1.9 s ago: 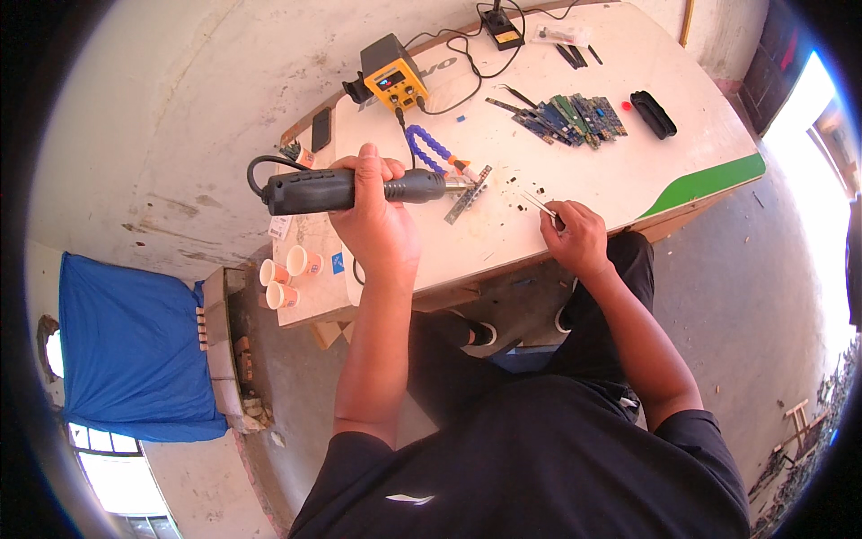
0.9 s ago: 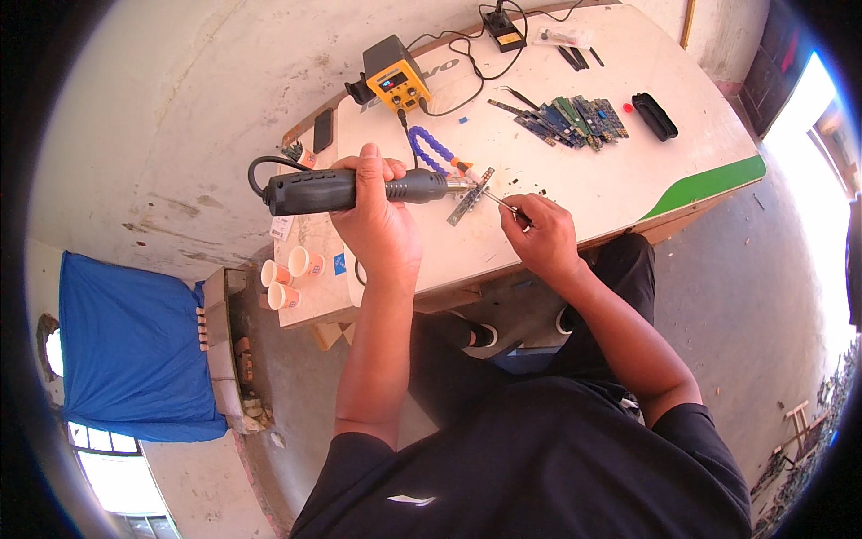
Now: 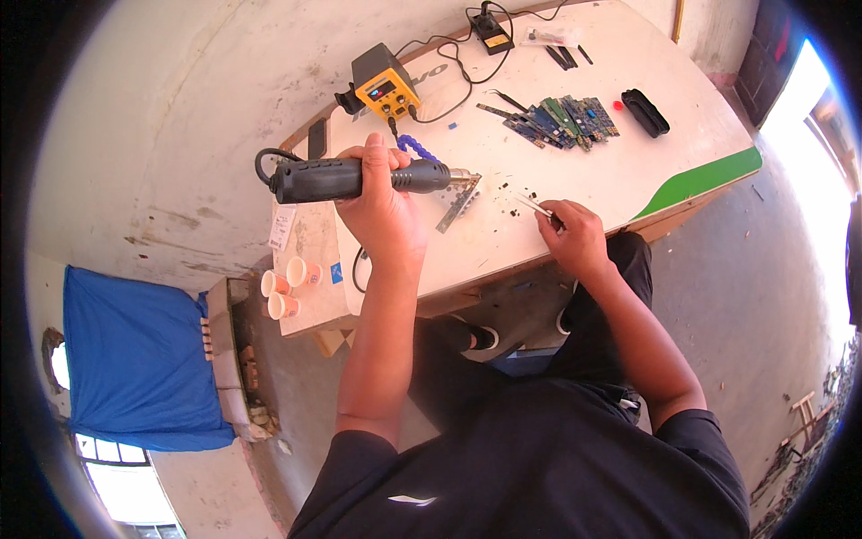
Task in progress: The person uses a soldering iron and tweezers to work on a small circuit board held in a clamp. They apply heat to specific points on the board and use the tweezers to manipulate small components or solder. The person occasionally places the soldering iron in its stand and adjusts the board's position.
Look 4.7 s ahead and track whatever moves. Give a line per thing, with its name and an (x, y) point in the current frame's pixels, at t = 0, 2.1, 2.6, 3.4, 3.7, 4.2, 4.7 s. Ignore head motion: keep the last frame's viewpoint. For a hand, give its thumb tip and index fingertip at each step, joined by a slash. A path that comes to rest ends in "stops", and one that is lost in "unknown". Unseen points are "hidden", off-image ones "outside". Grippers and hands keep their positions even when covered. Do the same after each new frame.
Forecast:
black hot air gun: (358, 179) (367, 162) stops
left hand: (374, 138)/(372, 157) (390, 123)/(386, 142) unknown

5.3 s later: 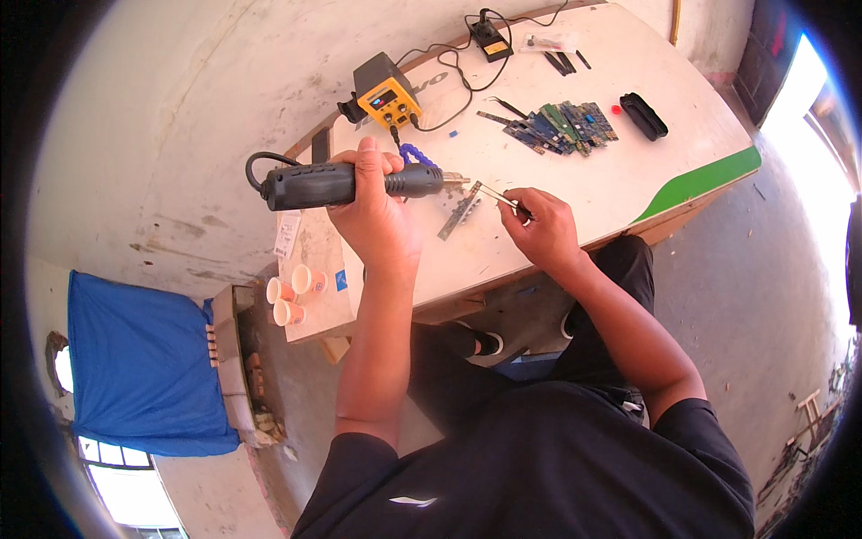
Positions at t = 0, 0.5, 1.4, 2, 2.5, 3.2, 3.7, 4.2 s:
black hot air gun: (353, 185) (333, 201) (303, 299) (304, 276) (296, 234) (328, 117) (344, 111) (342, 119)
black tweezers: (508, 202) (517, 196) (527, 225) (541, 243) (587, 225) (584, 207) (587, 210) (577, 207)
left hand: (366, 141)/(366, 163) (352, 152)/(351, 172) (308, 265)/(317, 273) (267, 275)/(294, 260) (279, 229)/(314, 212) (352, 113)/(341, 99) (353, 123)/(354, 98) (352, 164)/(339, 135)
right hand: (504, 205)/(509, 200) (515, 201)/(519, 198) (532, 233)/(534, 236) (547, 250)/(549, 254) (588, 236)/(591, 232) (585, 213)/(587, 207) (587, 216)/(588, 211) (575, 211)/(577, 204)

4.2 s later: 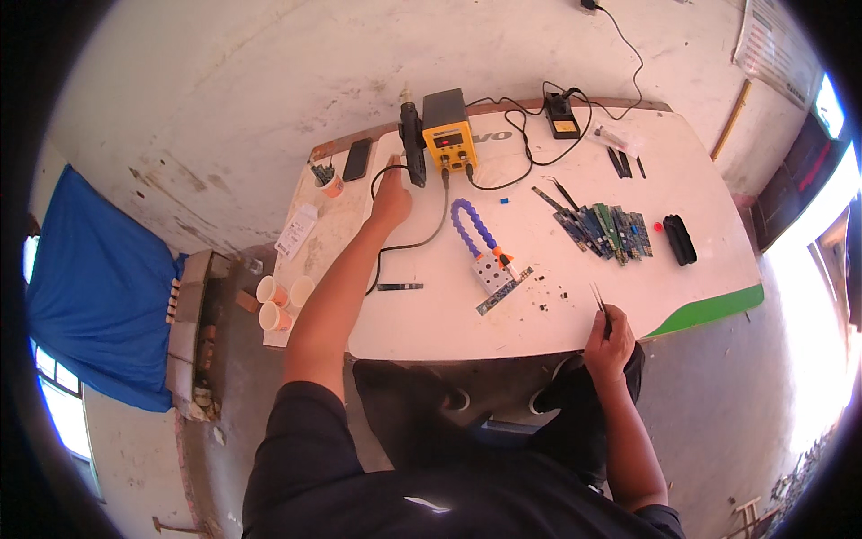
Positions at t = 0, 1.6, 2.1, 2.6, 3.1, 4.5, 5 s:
black tweezers: (603, 310) (524, 302) (525, 301) (542, 318) (550, 325) (339, 165) (340, 166)
narrow dark circuit board: (505, 291) (513, 289) (513, 288) (527, 300) (533, 308) (339, 175) (335, 171)
left hand: (398, 187)/(396, 154) (515, 244)/(519, 253) (517, 245)/(517, 255) (515, 245)/(519, 255) (517, 245)/(522, 254) (452, 314)/(440, 324) (453, 317)/(444, 320)
right hand: (601, 313)/(604, 308) (530, 309)/(519, 318) (528, 307)/(525, 314) (543, 322)/(541, 328) (553, 331)/(550, 338) (340, 165)/(340, 165) (342, 162)/(343, 161)

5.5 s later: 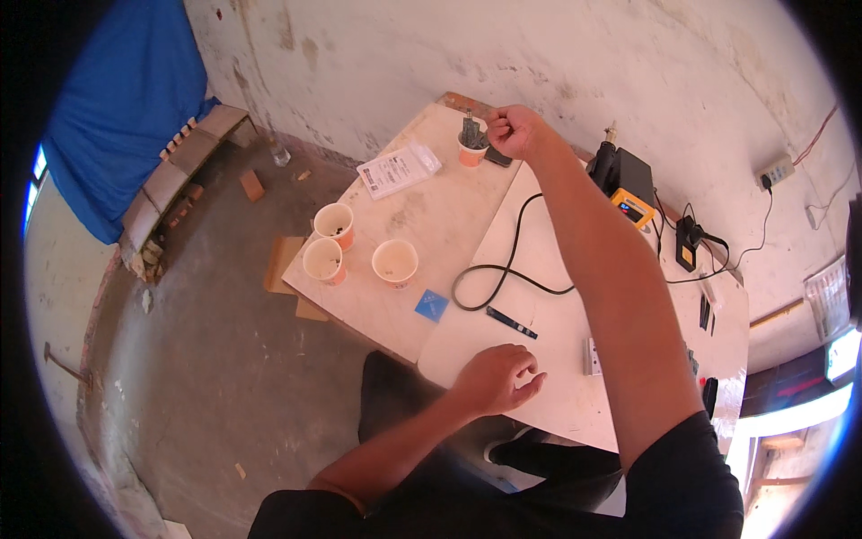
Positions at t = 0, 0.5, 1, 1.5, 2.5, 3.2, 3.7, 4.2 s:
black tweezers: (489, 120) (561, 109) (791, 255) (816, 242) (775, 318) (666, 394) stops
left hand: (540, 378)/(526, 375) (531, 379)/(522, 376) (509, 381)/(503, 378) (493, 380)/(487, 376) (508, 377)/(508, 373) (516, 361)/(506, 362) (512, 357)/(501, 358) (511, 357)/(500, 359)
right hand: (490, 115)/(496, 114) (573, 126)/(574, 135) (783, 254)/(779, 252) (809, 215)/(806, 222) (764, 315)/(755, 312) (660, 397)/(651, 400) (663, 387)/(656, 390) (661, 403)/(654, 402)

